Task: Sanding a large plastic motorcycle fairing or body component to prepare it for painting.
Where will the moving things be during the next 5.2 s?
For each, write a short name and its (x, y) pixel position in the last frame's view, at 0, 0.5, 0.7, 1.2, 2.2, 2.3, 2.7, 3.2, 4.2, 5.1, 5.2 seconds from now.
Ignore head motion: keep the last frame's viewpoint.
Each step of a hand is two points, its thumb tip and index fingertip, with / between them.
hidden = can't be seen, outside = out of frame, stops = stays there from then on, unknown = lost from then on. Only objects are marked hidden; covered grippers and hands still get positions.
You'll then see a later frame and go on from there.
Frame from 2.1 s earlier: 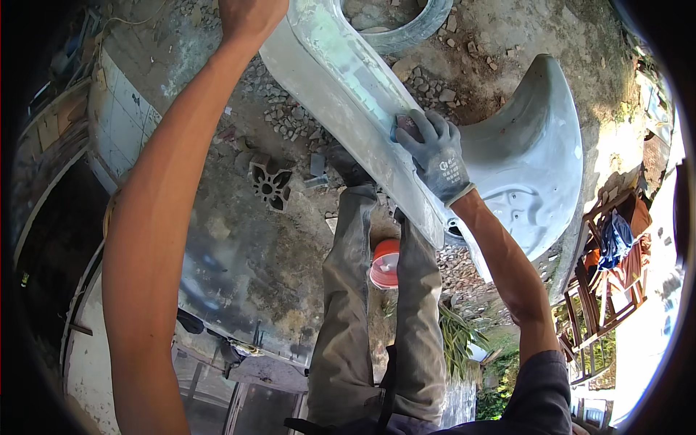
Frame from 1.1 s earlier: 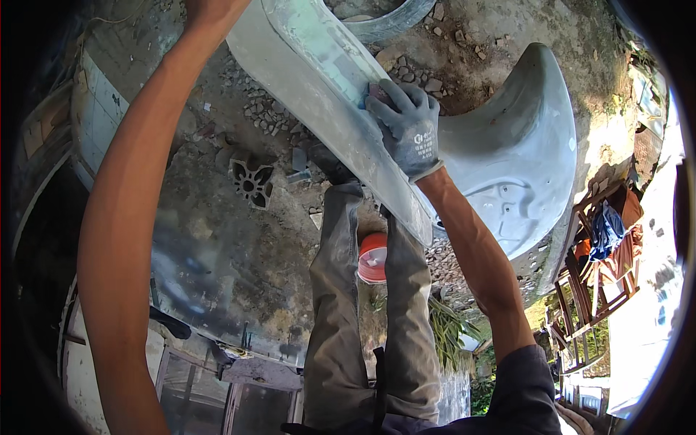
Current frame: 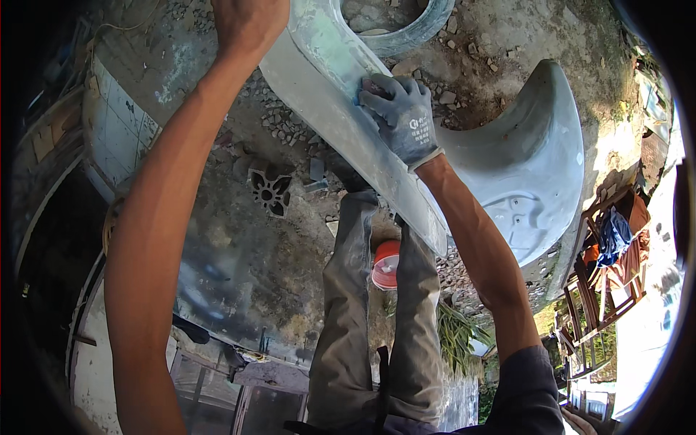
blue sanding block wrapped in sandpaper: (368, 90) (337, 42) (378, 95) (355, 64) (324, 25) (334, 50) (320, 26) (333, 37) (473, 180) (368, 273) (366, 257)
left hand: outside outside outside outside outside outside outside outside (452, 176)/(432, 122) (361, 268)/(364, 249) (362, 254)/(368, 238)
right hand: (382, 117)/(368, 102) (345, 65)/(332, 49) (387, 120)/(376, 102) (362, 90)/(349, 62) (338, 54)/(323, 24) (346, 78)/(331, 48) (341, 58)/(315, 29) (349, 65)/(325, 39) (515, 168)/(461, 157) (373, 308)/(371, 259) (388, 295)/(384, 251)

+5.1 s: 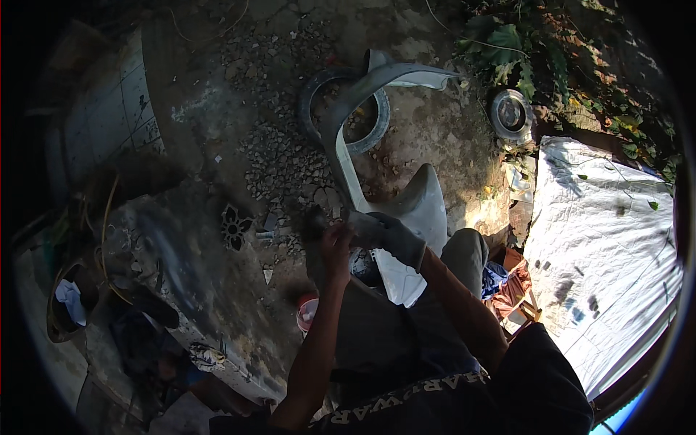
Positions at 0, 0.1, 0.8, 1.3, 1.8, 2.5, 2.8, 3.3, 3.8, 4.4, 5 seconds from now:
blue sanding block wrapped in sandpaper: (355, 226) (353, 220) (456, 197) (472, 171) (446, 173) (403, 145) (402, 152) (377, 135) (330, 135) (332, 131) (336, 129)
left hand: (349, 227)/(346, 224) (349, 222)/(347, 221) (453, 200)/(457, 199) (467, 178)/(480, 181) (442, 179)/(438, 175) (400, 149)/(400, 147) (396, 153)/(392, 154) (385, 211)/(377, 225) (398, 230)/(392, 249) stops
right hand: (366, 226)/(357, 218) (372, 218)/(362, 216) (471, 201)/(462, 190) (487, 179)/(480, 174) (462, 178)/(454, 172) (408, 143)/(400, 139) (408, 158)/(394, 151) (381, 137)/(371, 131) (337, 137)/(326, 134) (337, 133)/(328, 132) (342, 131)/(333, 128)

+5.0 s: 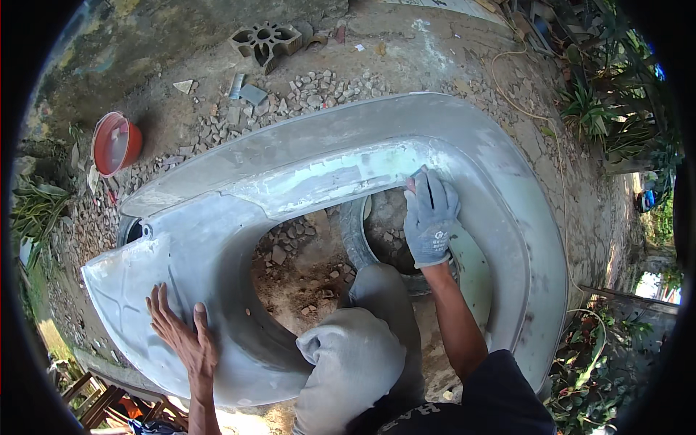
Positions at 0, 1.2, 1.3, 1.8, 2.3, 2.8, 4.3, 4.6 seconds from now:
blue sanding block wrapped in sandpaper: (418, 182) (386, 163) (399, 155) (360, 155) (282, 185) (320, 172) (423, 162) (424, 165)
left hand: (196, 306)/(160, 287) (206, 304)/(170, 283) (208, 297)/(171, 276) (207, 294)/(171, 275) (206, 305)/(169, 283) (200, 306)/(165, 286) (164, 174)/(154, 166) (166, 174)/(154, 164)
right hand: (410, 197)/(421, 174) (372, 176)/(378, 155) (384, 167)/(394, 147) (348, 167)/(356, 148) (300, 198)/(303, 169) (327, 192)/(330, 161) (416, 180)/(430, 154) (421, 186)/(432, 160)

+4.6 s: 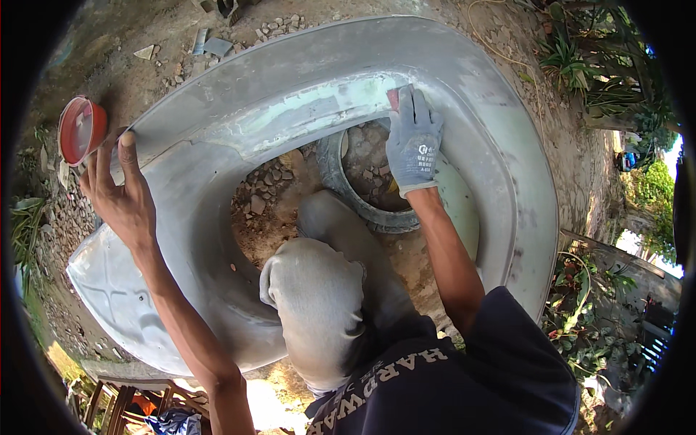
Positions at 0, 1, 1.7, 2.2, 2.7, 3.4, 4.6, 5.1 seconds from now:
blue sanding block wrapped in sandpaper: (398, 98) (396, 111) (384, 89) (251, 124) (274, 133) (254, 135) (262, 121) (256, 137)
left hand: (128, 138)/(116, 132) (137, 136)/(127, 131) (142, 136)/(131, 132) (144, 127)/(132, 123) (148, 135)/(137, 129) (139, 141)/(130, 133) (139, 136)/(130, 129) (145, 134)/(138, 127)
right hand: (396, 120)/(406, 93) (400, 120)/(398, 92) (388, 105)/(387, 77) (256, 144)/(252, 119) (295, 155)/(282, 135) (288, 149)/(260, 138) (291, 147)/(261, 132) (284, 154)/(258, 139)

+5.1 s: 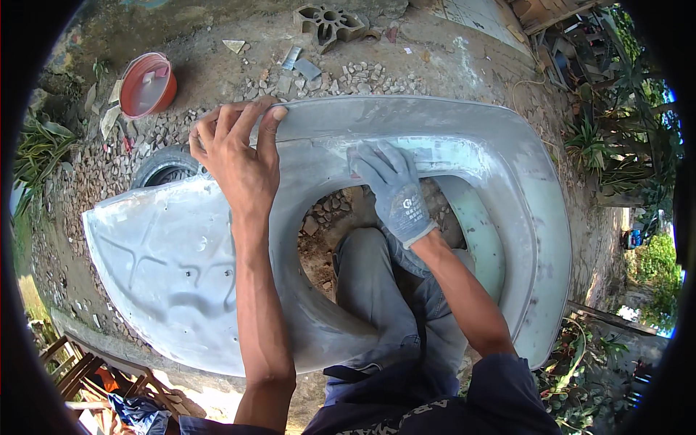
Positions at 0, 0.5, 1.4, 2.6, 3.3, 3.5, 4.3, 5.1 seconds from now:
blue sanding block wrapped in sandpaper: (358, 160) (375, 172) (372, 174) (425, 146) (399, 148) (420, 147) (432, 146) (468, 149)
left hand: (279, 114)/(272, 104) (275, 110)/(264, 101) (265, 108)/(255, 99) (267, 109)/(256, 101) (267, 105)/(256, 95) (263, 110)/(252, 100) (267, 109)/(255, 101) (269, 109)/(258, 100)
right hand: (377, 182)/(362, 162) (387, 186)/(372, 164) (389, 192)/(371, 171) (435, 165)/(425, 144) (403, 169)/(398, 148) (419, 165)/(422, 144) (429, 155)/(436, 138) (460, 150)/(462, 143)

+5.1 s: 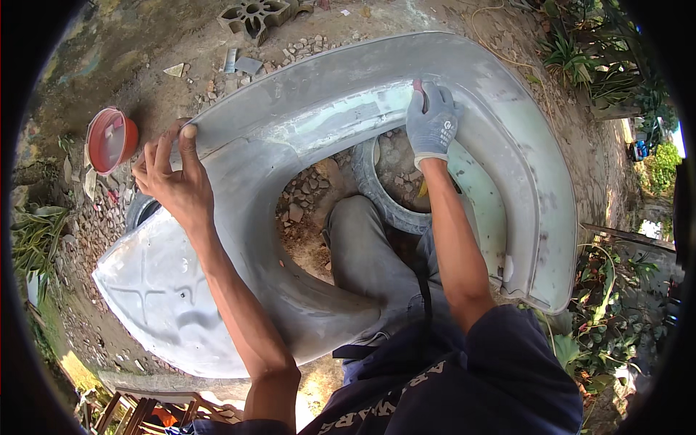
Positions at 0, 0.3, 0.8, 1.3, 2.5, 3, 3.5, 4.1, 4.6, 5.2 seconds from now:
blue sanding block wrapped in sandpaper: (421, 90) (333, 109) (341, 107) (428, 84) (413, 92) (436, 107) (442, 125) (445, 119) stops
left hand: (194, 127)/(184, 123) (192, 129)/(182, 124) (186, 132)/(178, 125) (186, 127)/(179, 122) (184, 135)/(178, 131) (193, 131)/(185, 126) (186, 140)/(179, 134) (184, 129)/(177, 122) (178, 132)/(170, 126) (179, 128)/(170, 123)
right hand: (412, 94)/(413, 86) (332, 122)/(334, 110) (344, 120)/(349, 107) (420, 91)/(425, 82) (404, 109)/(413, 93) (434, 121)/(440, 102) (444, 139)/(443, 119) (448, 128)/(444, 113) stops

